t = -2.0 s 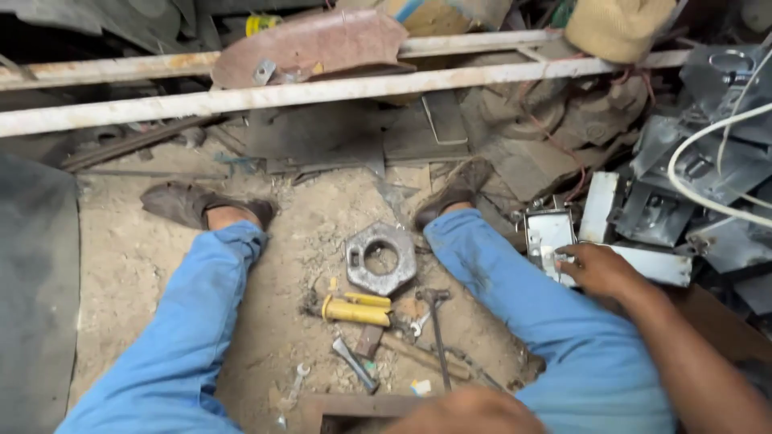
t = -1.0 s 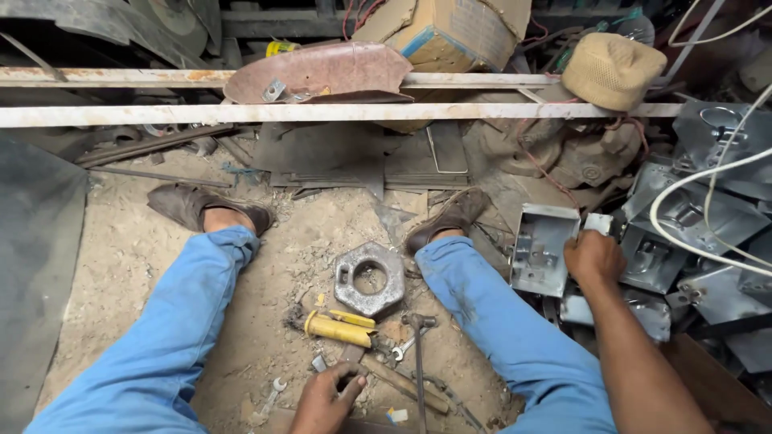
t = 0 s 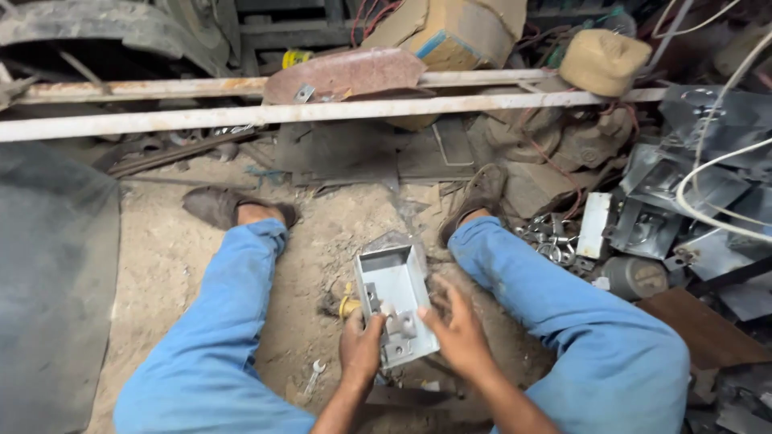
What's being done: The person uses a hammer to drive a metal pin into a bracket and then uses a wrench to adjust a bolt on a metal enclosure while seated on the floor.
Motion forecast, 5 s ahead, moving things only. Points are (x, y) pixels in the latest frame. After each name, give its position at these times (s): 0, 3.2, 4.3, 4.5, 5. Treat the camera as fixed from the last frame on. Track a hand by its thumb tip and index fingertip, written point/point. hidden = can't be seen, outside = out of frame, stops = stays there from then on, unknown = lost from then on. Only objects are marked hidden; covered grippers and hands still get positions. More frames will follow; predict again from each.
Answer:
open rectangular sheet-metal box: (397, 304) (368, 275) (406, 297) (375, 285) (303, 271)
bunch of small metal brackets with holes: (394, 323) hidden (402, 305) (368, 293) (278, 311)
left hand: (380, 315)/(381, 310) (417, 301)/(421, 304) (304, 276)/(309, 275) (298, 281)/(308, 283) (223, 287)/(242, 274)
right hand: (422, 311)/(437, 280) (417, 311)/(414, 310) (427, 304)/(404, 311) (385, 298)/(375, 290) (301, 295)/(329, 247)

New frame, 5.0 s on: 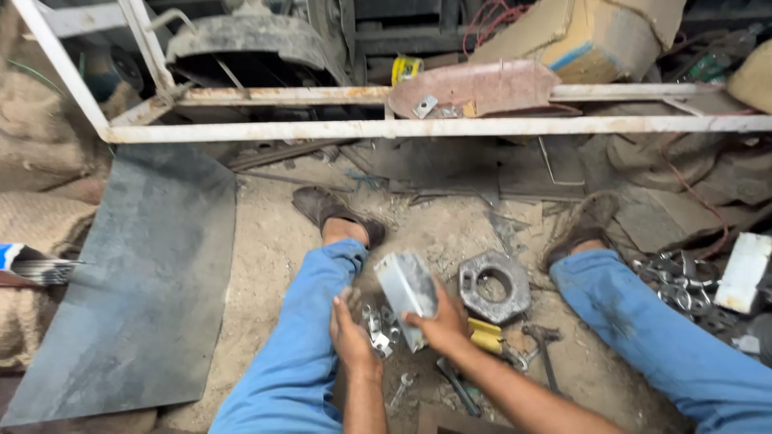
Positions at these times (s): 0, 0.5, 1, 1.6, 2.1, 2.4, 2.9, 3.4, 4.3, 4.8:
open rectangular sheet-metal box: (407, 297) (496, 328) (502, 340) (534, 320) (515, 338) (500, 335) (502, 335) (499, 342) (519, 339) (512, 331)
ball-peen hammer with thin dark handle: (546, 360) (546, 360) (546, 360) (546, 360) hidden hidden hidden hidden (555, 373) (553, 370)
left hand: (336, 304)/(351, 292) (454, 310)/(456, 323) (469, 331)/(469, 344) (435, 318)/(436, 314) (479, 328)/(451, 299) (475, 329)/(453, 307) (473, 326)/(460, 315) (474, 332)/(450, 305) (479, 318)/(501, 292) (481, 303)/(490, 284)
right hand: (404, 321)/(433, 275) (540, 336)/(497, 337) (539, 343)/(498, 350) (532, 367)/(542, 315) (537, 359)/(525, 325) (544, 342)/(502, 346) (549, 332)/(493, 338) (534, 335)/(487, 347) (526, 371)/(547, 347) (532, 367)/(535, 374)

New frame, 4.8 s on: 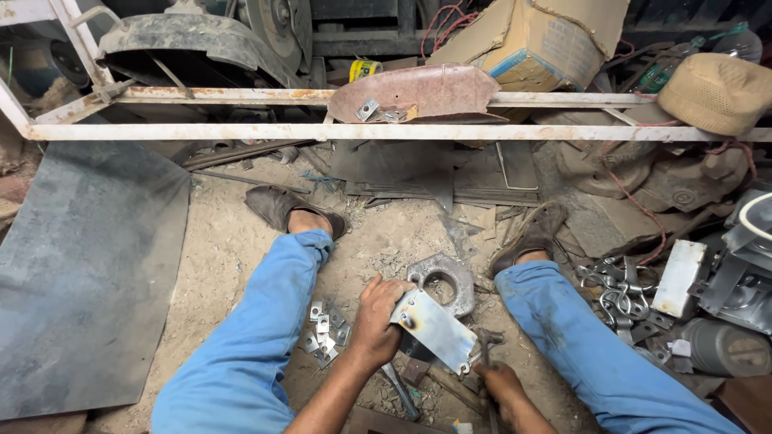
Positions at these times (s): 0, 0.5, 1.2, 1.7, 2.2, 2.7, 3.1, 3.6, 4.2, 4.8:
open rectangular sheet-metal box: (433, 330) (416, 281) (420, 290) (420, 286) (419, 284) (423, 283) (420, 283) (420, 284) (418, 284) (479, 299)
ball-peen hammer with thin dark handle: (487, 366) (550, 305) (490, 313) (489, 311) (491, 317) (492, 320) (484, 324) (488, 316) (491, 307) (534, 300)
left hand: (405, 303)/(414, 285) (436, 280)/(445, 264) (441, 285)/(446, 275) (437, 284)/(442, 275) (439, 283)/(444, 273) (440, 281)/(447, 271) (443, 284)/(448, 275) (440, 284)/(444, 275) (437, 285)/(443, 275) (450, 280)/(463, 255)
right hand: (475, 363)/(479, 370) (552, 330)/(537, 335) (489, 318)/(492, 332) (493, 324)/(491, 330) (493, 332)/(495, 349) (495, 335)/(495, 339) (489, 336)/(494, 351) (489, 326)/(491, 340) (492, 320)/(492, 329) (535, 313)/(525, 334)

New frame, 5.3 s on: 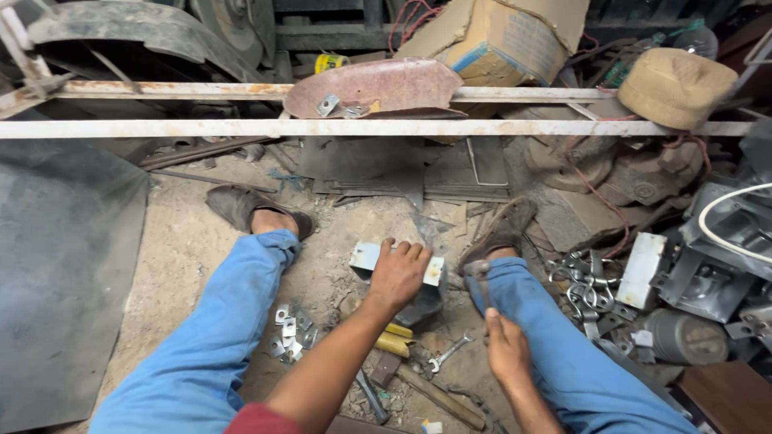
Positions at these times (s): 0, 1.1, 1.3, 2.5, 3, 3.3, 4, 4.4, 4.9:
open rectangular sheet-metal box: (397, 269) (396, 276) (394, 278) (401, 283) (397, 300) (398, 302) (396, 295) stops
ball-peen hammer with thin dark handle: (487, 299) (459, 309) (453, 319) (485, 305) (467, 319) (463, 313) (468, 318) (485, 320) (464, 323)
left hand: (416, 264)/(426, 252) (417, 276)/(426, 262) (419, 274)/(429, 262) (418, 288)/(413, 288) (424, 287)/(413, 292) (425, 288)/(414, 293) (424, 282)/(411, 291) (421, 283)/(411, 287) (416, 278)/(409, 288)
right hand: (493, 311)/(487, 333) (463, 322)/(465, 338) (459, 329)/(464, 342) (490, 317)/(483, 339) (469, 328)/(470, 332) (469, 321)/(472, 327) (475, 333)/(479, 347) (488, 335)/(486, 350) (470, 337)/(474, 350)

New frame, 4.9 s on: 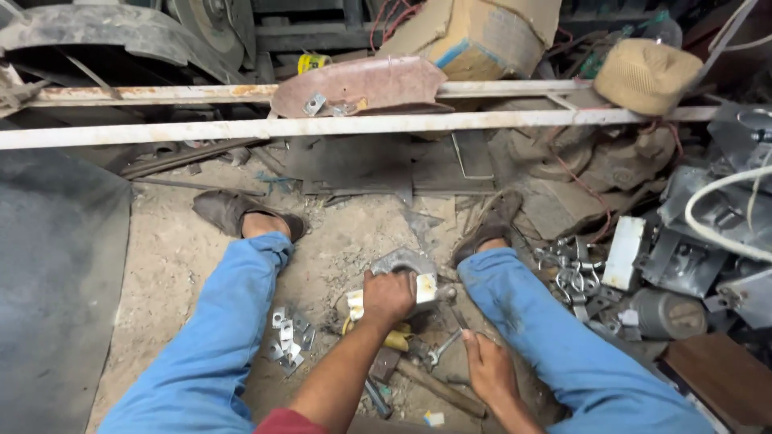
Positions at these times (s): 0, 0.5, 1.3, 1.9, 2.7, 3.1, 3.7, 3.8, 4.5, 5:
open rectangular sheet-metal box: (392, 298) (401, 300) (403, 279) (397, 277) (395, 275) (398, 279) (399, 278) (396, 279) (399, 268) (393, 291)
ball-peen hammer with thin dark handle: (461, 321) (478, 308) (463, 303) (455, 302) (452, 307) (431, 321) (439, 315) (441, 312) (464, 304) (481, 294)
left hand: (411, 279)/(405, 289) (422, 301)/(416, 288) (418, 305)/(412, 303) (416, 303)/(410, 300) (413, 304)/(407, 303) (414, 305)/(407, 305) (410, 308)/(404, 305) (408, 308)/(399, 306) (415, 297)/(398, 300) (418, 269)/(406, 268)
right hand: (467, 334)/(471, 346) (483, 323)/(483, 345) (465, 320)/(467, 329) (457, 316)/(463, 327) (457, 323)/(458, 336) (437, 332)/(443, 345) (446, 329)/(453, 340) (454, 331)/(456, 339) (472, 316)/(478, 339) (485, 307)/(481, 325)

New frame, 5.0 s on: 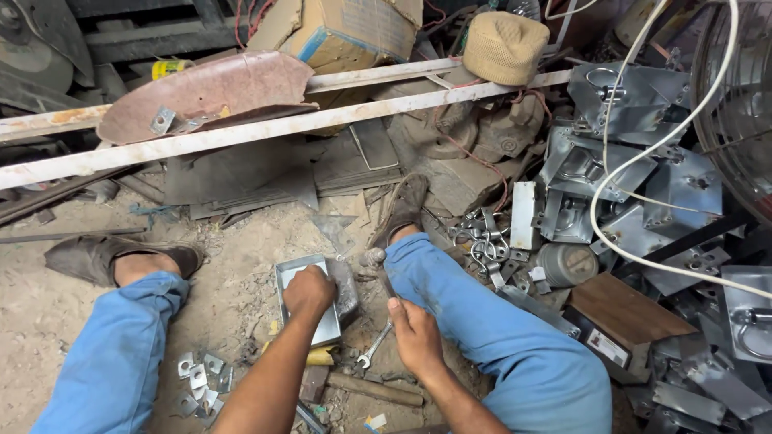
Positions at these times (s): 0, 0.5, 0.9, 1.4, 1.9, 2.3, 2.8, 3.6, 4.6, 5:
open rectangular sheet-metal box: (308, 301) (313, 303) (328, 287) (318, 282) (312, 285) (309, 284) (317, 298) (295, 308) stops
ball-peen hammer with thin dark handle: (388, 287) (364, 289) (323, 291) (368, 300) (366, 310) (365, 311) (386, 293) (375, 317) (375, 300) (364, 300)
left hand: (329, 273)/(318, 274) (287, 341)/(302, 334) (321, 321)/(327, 317) (331, 305)/(320, 303) (332, 306)/(322, 303) (332, 307)/(321, 304) (308, 258)/(313, 261) (328, 280)/(321, 284) (324, 278)/(320, 282) (328, 283)/(324, 286)
right hand: (392, 299)/(395, 317) (368, 305)/(372, 326) (327, 310)/(331, 331) (373, 317)/(380, 336) (372, 321)/(377, 318) (375, 322)/(382, 327) (393, 308)/(393, 328) (381, 330)/(386, 340) (376, 312)/(381, 324) (371, 306)/(380, 319)

